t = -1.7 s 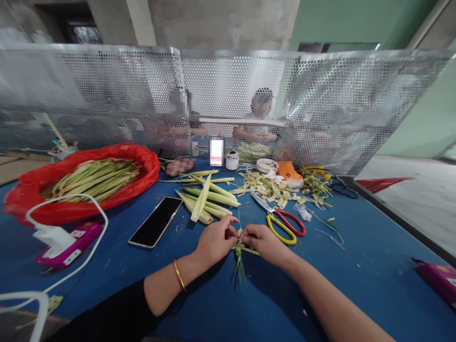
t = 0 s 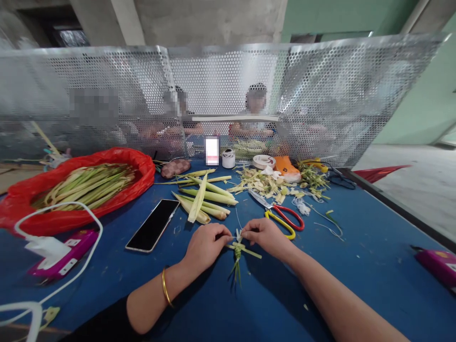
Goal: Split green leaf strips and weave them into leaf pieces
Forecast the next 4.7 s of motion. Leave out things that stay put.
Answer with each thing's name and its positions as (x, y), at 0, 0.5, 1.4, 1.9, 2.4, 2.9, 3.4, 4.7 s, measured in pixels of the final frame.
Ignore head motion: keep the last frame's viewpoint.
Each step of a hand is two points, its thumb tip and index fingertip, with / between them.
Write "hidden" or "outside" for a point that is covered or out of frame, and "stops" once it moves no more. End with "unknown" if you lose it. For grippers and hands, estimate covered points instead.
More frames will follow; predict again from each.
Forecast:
woven green leaf piece: (237, 253) (237, 250) (230, 248) (231, 240) (233, 232) (235, 225) (232, 227) (221, 217)
scissors with red and yellow handles: (271, 210) (271, 210) (271, 210) (271, 210) (271, 210) (271, 210) (271, 210) (275, 199)
left hand: (230, 237)/(231, 241) (221, 241)/(222, 248) (234, 229)/(227, 237) unknown
right hand: (244, 235)/(244, 240) (254, 236)/(248, 241) (237, 220)/(240, 231) unknown

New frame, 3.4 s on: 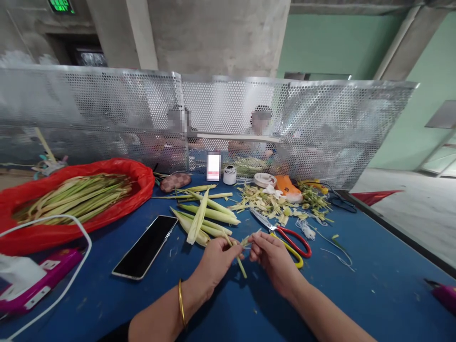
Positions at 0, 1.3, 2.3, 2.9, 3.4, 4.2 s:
woven green leaf piece: (237, 251) (224, 239) (220, 227) (226, 234) stops
scissors with red and yellow handles: (275, 231) (283, 221) (261, 246) (258, 247) (256, 250) (252, 251)
left hand: (246, 246)/(243, 250) (228, 232)/(232, 235) (224, 220)/(226, 228) (231, 229)/(233, 236) stops
right hand: (253, 233)/(252, 242) (282, 239)/(276, 218) (268, 269)/(256, 245) (261, 266)/(252, 246) (256, 267)/(250, 257) (252, 271)/(248, 260)

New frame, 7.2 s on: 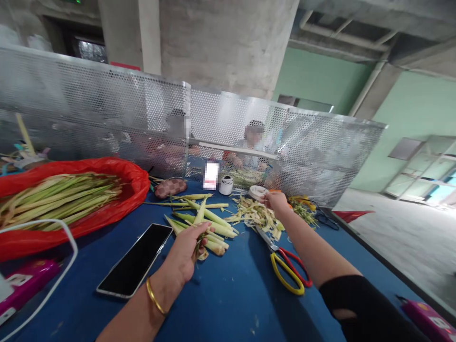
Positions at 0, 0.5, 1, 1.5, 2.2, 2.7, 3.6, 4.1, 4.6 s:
woven green leaf piece: (204, 236) (209, 239) (232, 252) (247, 262) (252, 259) (248, 251) (243, 258) (235, 252) (223, 239)
left hand: (210, 224)/(211, 226) (217, 228)/(217, 230) (238, 247)/(237, 243) (255, 262)/(248, 262) (253, 260)/(247, 262) (249, 256)/(244, 253) (253, 257)/(248, 257) (245, 252)/(242, 254) (232, 236)/(230, 238)
right hand: (261, 190)/(261, 189) (301, 203)/(303, 200) (286, 233)/(281, 233) (255, 256)/(253, 264) (255, 257)/(254, 263) (264, 255)/(259, 252) (258, 257)/(255, 262) (267, 252)/(263, 252) (295, 271)/(279, 250)

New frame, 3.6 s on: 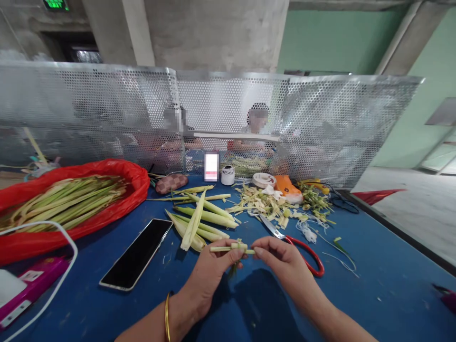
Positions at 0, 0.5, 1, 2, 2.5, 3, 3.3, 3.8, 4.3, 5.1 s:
woven green leaf piece: (238, 250) (230, 243) (215, 230) (254, 188) (256, 194) (257, 193) (258, 193) (258, 193) (259, 194) (267, 201)
scissors with red and yellow handles: (283, 238) (283, 238) (281, 239) (297, 215) (289, 217) (291, 216) (290, 216) (289, 216) (295, 213) (301, 216)
left hand: (247, 248)/(244, 248) (239, 244)/(238, 246) (224, 228)/(224, 230) (259, 186)/(253, 187) (266, 195)/(261, 193) (266, 194)/(263, 193) (266, 194)/(263, 193) (268, 193)/(262, 193) (268, 191)/(262, 192) (278, 198)/(277, 206)
right hand: (254, 248)/(252, 253) (266, 241)/(263, 242) (301, 259)/(285, 238) (290, 230)/(289, 217) (286, 233)/(283, 219) (286, 231)/(281, 218) (285, 230)/(281, 219) (282, 230)/(279, 219) (286, 224)/(285, 215) (297, 232)/(287, 219)

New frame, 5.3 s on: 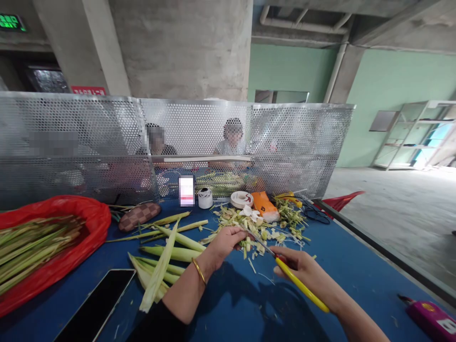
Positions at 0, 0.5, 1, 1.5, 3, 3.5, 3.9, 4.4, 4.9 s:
woven green leaf piece: (244, 235) (244, 236) (244, 233) (249, 229) (269, 243) (266, 247) (265, 249) (263, 247) (265, 250)
scissors with red and yellow handles: (272, 254) (272, 255) (276, 247) (275, 261) (279, 262) stops
left hand: (253, 233)/(255, 240) (253, 233)/(254, 242) (249, 227)/(249, 233) (254, 229)/(249, 226) (275, 247)/(271, 245) (274, 247)/(271, 250) (270, 245)/(265, 249) stops
right hand: (273, 270)/(264, 253) (274, 271)/(267, 259) (274, 258)/(273, 245) (284, 266)/(278, 259) (276, 244)/(276, 249) (266, 250)/(265, 265) (268, 255)/(266, 269) (266, 252)/(266, 267) (267, 253)/(266, 265)

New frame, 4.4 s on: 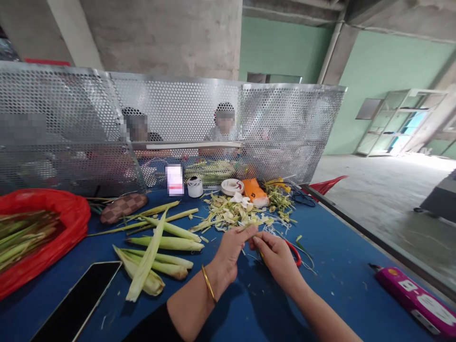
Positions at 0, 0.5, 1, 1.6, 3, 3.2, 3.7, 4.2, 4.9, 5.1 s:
woven green leaf piece: (251, 232) (253, 235) (255, 229) (258, 230) (257, 228) (260, 229) (267, 249) (266, 251) (263, 252) (261, 252)
left hand: (258, 226)/(257, 234) (258, 228)/(255, 233) (259, 231)/(253, 226) (262, 230)/(259, 232) (254, 226)/(251, 227) (258, 232)/(256, 230) (267, 246)/(266, 243) (266, 247)/(264, 243) (264, 243)/(263, 241) (264, 242)/(261, 241)
right hand: (253, 237)/(254, 250) (255, 237)/(254, 248) (259, 234)/(261, 233) (262, 230)/(264, 235) (263, 231)/(265, 238) (268, 226)/(267, 228) (263, 234)/(264, 239) (261, 235)/(266, 239) (257, 235)/(264, 244) (257, 235)/(263, 244)

